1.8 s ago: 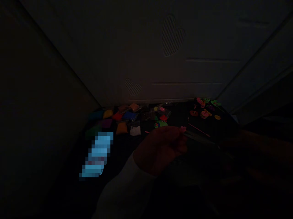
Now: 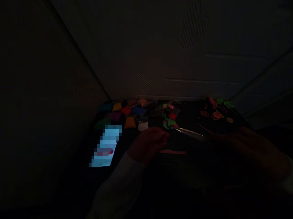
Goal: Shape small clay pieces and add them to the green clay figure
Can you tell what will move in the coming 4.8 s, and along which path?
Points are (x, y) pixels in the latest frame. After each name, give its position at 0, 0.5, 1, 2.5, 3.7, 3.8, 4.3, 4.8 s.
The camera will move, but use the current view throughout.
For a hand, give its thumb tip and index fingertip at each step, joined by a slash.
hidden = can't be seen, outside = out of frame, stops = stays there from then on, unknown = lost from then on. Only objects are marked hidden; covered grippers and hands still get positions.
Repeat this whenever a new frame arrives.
metal scissors with dark handles: (204, 138) (189, 141) (186, 138) (185, 140) (185, 141) (185, 141) (202, 140) (199, 134)
small pink clay piece: (175, 127) (169, 134) (166, 134) (165, 135) (165, 134) (165, 134) (164, 131) (164, 126)
left hand: (163, 133)/(162, 133) (156, 130)/(157, 130) (155, 129)/(156, 130) (165, 136)/(166, 134) (165, 136)/(166, 134) (165, 135)/(166, 133) (163, 133)/(163, 130) (164, 128)/(163, 126)
right hand: (225, 149)/(212, 138) (202, 145)/(195, 139) (199, 140)/(191, 136) (199, 141)/(190, 137) (198, 144)/(190, 138) (197, 144)/(190, 138) (212, 147)/(205, 138) (206, 143)/(201, 135)

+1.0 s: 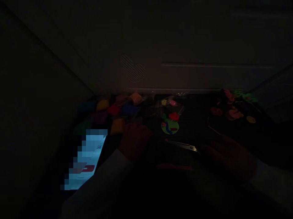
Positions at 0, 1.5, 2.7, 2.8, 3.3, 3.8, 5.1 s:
metal scissors with dark handles: (193, 148) (192, 152) (191, 153) (192, 153) (213, 150) (210, 142) hidden
small pink clay piece: (166, 141) (163, 146) (164, 145) (164, 145) (162, 141) (162, 133) (165, 130)
left hand: (152, 135)/(153, 135) (163, 148)/(165, 145) (163, 149)/(165, 145) (163, 148)/(165, 144) (161, 144)/(162, 140) (162, 136)/(162, 132) (163, 132)/(164, 129)
right hand: (211, 153)/(200, 146) (212, 155)/(199, 148) (210, 160)/(199, 150) (209, 160)/(198, 150) (229, 162)/(218, 147) (220, 155)/(213, 142) (173, 130)/(171, 128)

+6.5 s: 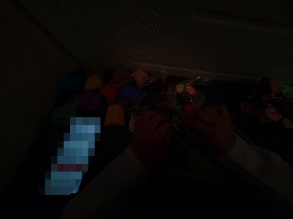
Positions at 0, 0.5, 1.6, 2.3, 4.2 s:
left hand: (172, 131)/(173, 126) (175, 134)/(178, 129) (175, 135)/(177, 129) (176, 135)/(177, 128) (176, 139)/(179, 130)

